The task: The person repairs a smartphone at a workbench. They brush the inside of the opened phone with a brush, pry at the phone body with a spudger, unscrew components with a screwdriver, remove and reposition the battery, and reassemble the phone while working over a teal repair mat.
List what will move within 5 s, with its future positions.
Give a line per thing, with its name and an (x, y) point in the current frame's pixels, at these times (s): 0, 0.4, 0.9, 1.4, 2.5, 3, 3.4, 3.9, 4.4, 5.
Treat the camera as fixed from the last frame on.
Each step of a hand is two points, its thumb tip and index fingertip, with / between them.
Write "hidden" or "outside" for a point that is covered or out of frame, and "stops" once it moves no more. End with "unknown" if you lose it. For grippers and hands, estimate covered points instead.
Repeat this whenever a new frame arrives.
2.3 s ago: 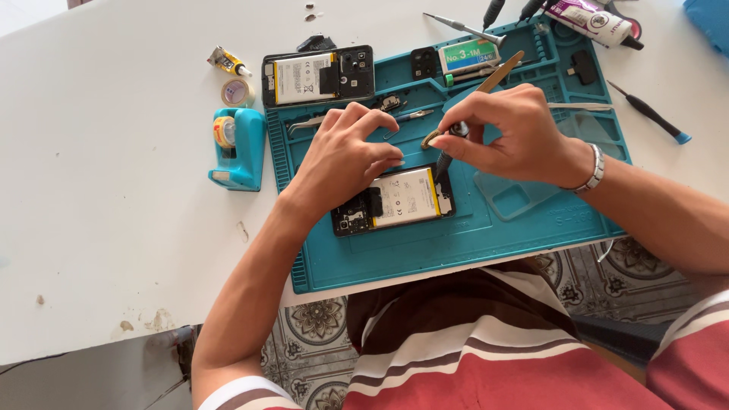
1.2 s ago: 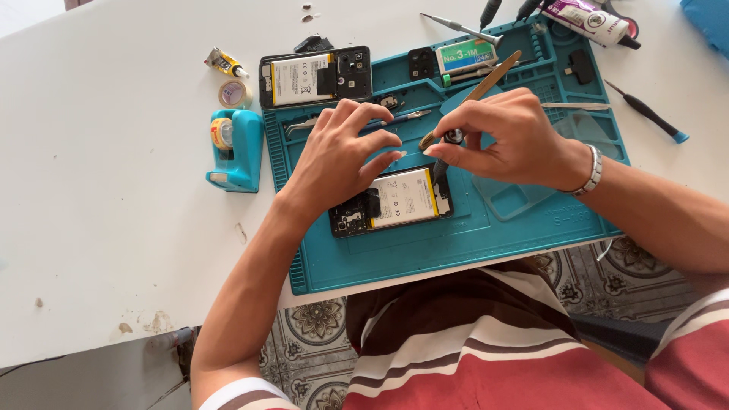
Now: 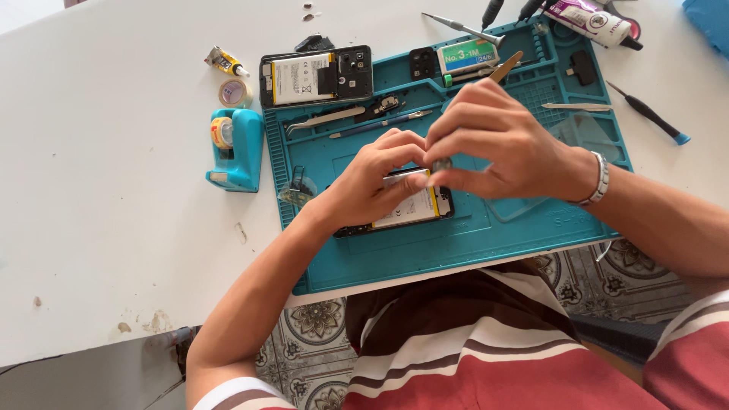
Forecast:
dark precision screwdriver with round metal cap: (441, 169) (441, 171) (442, 168) (445, 167) (447, 160) (446, 158) (446, 168) (450, 168) (452, 171) (459, 168)
left hand: (434, 187)/(431, 171) (432, 189)/(446, 172) (431, 192)/(408, 177) (404, 176)/(428, 157) (437, 192)/(435, 173) (439, 190)/(434, 173) (442, 193)/(433, 172) (413, 197)/(432, 153) (394, 176)/(424, 155) (415, 150)/(402, 163)
right hand: (432, 190)/(433, 162) (427, 199)/(435, 170) (428, 194)/(442, 165) (432, 195)/(444, 163) (438, 182)/(444, 156) (438, 181)/(439, 156) (435, 196)/(441, 163) (437, 198)/(454, 164) (442, 196)/(450, 162) (451, 191)/(463, 160)

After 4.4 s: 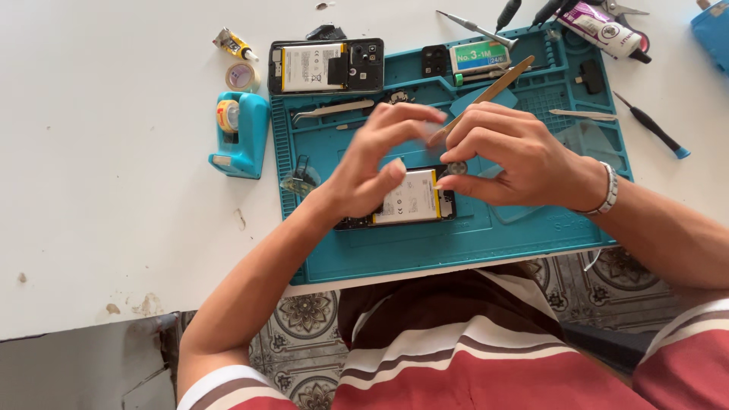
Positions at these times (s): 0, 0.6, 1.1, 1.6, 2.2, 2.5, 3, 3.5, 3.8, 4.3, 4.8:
dark precision screwdriver with round metal cap: (456, 170) (463, 168) (465, 140) (480, 158) (469, 170) (466, 168) (475, 182) (475, 185) (474, 185) (473, 192) (472, 192)
left hand: (399, 170)/(429, 153) (420, 146)/(405, 160) (435, 182)/(432, 154) (414, 156)/(409, 147) (412, 157)/(408, 147) (416, 153)/(408, 146) (448, 215)/(448, 164) (445, 223)/(449, 176) (432, 200)/(449, 155) (427, 200)/(395, 196) (432, 215)/(437, 172)
right hand: (444, 194)/(454, 161) (453, 190)/(467, 159) (465, 151)/(479, 125) (478, 147)/(490, 136) (457, 167)/(474, 158) (452, 174)/(470, 157) (455, 200)/(491, 181) (452, 205)/(498, 181) (451, 203)/(497, 182) (450, 209)/(497, 187) (450, 210)/(491, 187)

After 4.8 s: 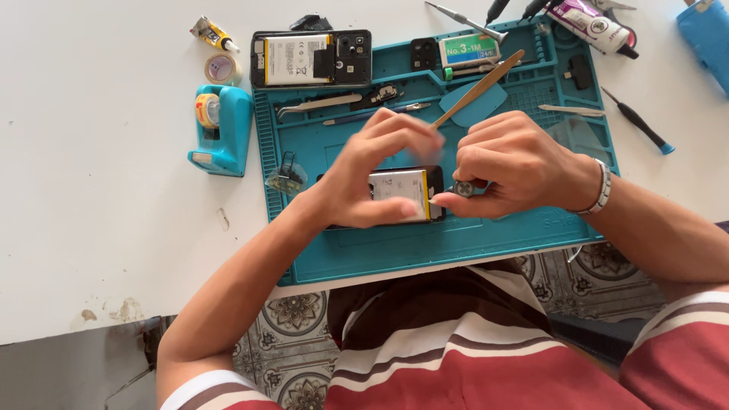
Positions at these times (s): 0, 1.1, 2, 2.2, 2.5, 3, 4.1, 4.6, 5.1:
dark precision screwdriver with round metal cap: (462, 189) (464, 185) (464, 184) (464, 189) (460, 190) (460, 199) (475, 191) (470, 189) (484, 163)
left hand: (422, 213)/(427, 169) (413, 230)/(427, 175) (421, 233)/(417, 185) (442, 222)/(446, 175) (436, 209)/(447, 191) (447, 216)/(445, 190) (434, 245)/(448, 174) (429, 237)/(433, 187) (417, 175)/(411, 167)
right hand: (440, 207)/(481, 184) (444, 202)/(477, 181) (443, 201)/(475, 181) (444, 202)/(479, 185) (435, 206)/(472, 188) (436, 213)/(482, 190) (440, 197)/(501, 187) (438, 195)/(497, 185) (470, 147)/(518, 154)

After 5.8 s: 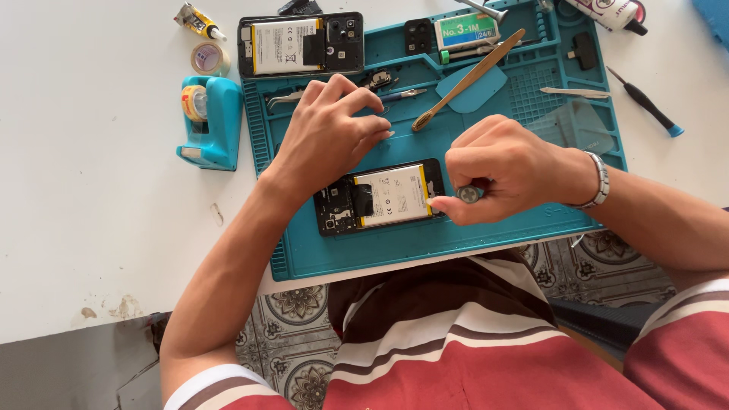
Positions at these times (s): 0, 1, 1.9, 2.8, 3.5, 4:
dark precision screwdriver with round metal cap: (468, 195) hidden (453, 210) (462, 213) (479, 207) (472, 200)
left hand: (388, 135)/(382, 131) (431, 225)/(442, 216) (439, 231)/(406, 203) (420, 244)/(398, 197) (427, 226)/(439, 170) (431, 224)/(432, 171)
right hand: (439, 208)/(487, 191) (433, 222)/(466, 217) (435, 229)/(460, 209) (445, 228)/(487, 214) (491, 216)/(507, 188) (481, 207)/(498, 184)

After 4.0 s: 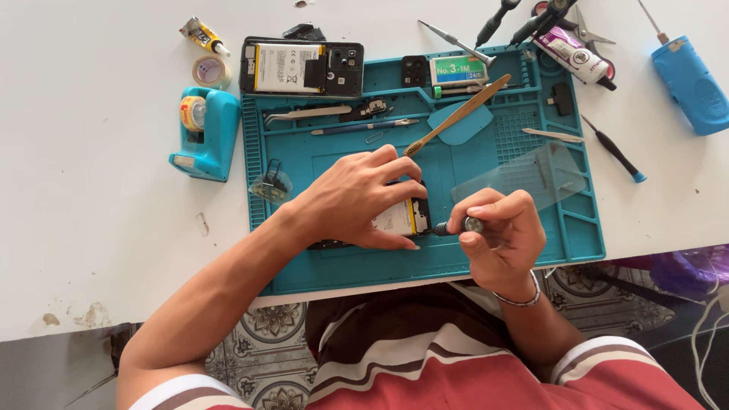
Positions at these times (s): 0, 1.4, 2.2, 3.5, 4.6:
left hand: (414, 247)/(418, 196) (381, 162)/(388, 161) (413, 181)/(423, 163) (436, 244)/(440, 229) (437, 239)/(446, 228)
right hand: (463, 234)/(480, 213) (481, 233)/(493, 210) (459, 231)/(479, 214) (473, 226)/(481, 201) (471, 233)/(481, 207)

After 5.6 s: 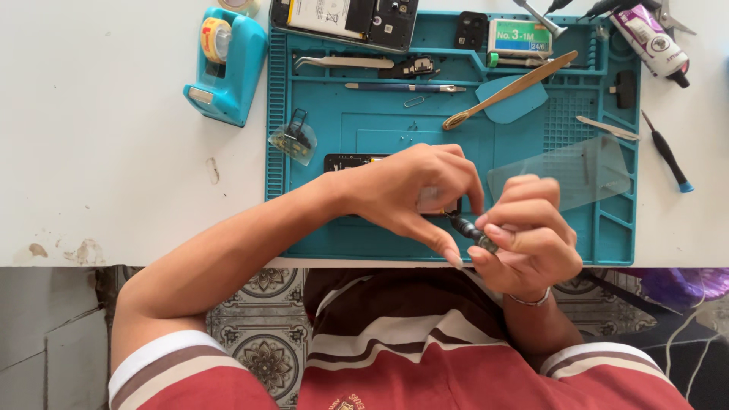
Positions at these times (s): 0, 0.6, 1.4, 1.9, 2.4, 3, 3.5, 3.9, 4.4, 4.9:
dark precision screwdriver with round metal cap: (473, 233) (467, 218) (481, 216) (482, 216) (481, 217) (477, 221) (464, 215) (497, 197) (498, 210) (487, 209)
left hand: (449, 269)/(427, 207) (452, 240)/(469, 216) (461, 234)/(459, 221) (462, 232)/(464, 220) (459, 231)/(461, 218) (446, 226)/(466, 193) (447, 187)/(440, 199) (413, 139)/(433, 136) (425, 159)/(439, 154) (425, 155)/(438, 154)
right hand: (466, 251)/(496, 232) (464, 236)/(494, 218) (486, 229)/(504, 204) (487, 230)/(506, 205) (482, 225)/(499, 204) (459, 222)/(498, 206) (445, 218)/(479, 202) (524, 219)/(551, 194) (525, 211)/(551, 192) (501, 204)/(531, 188)

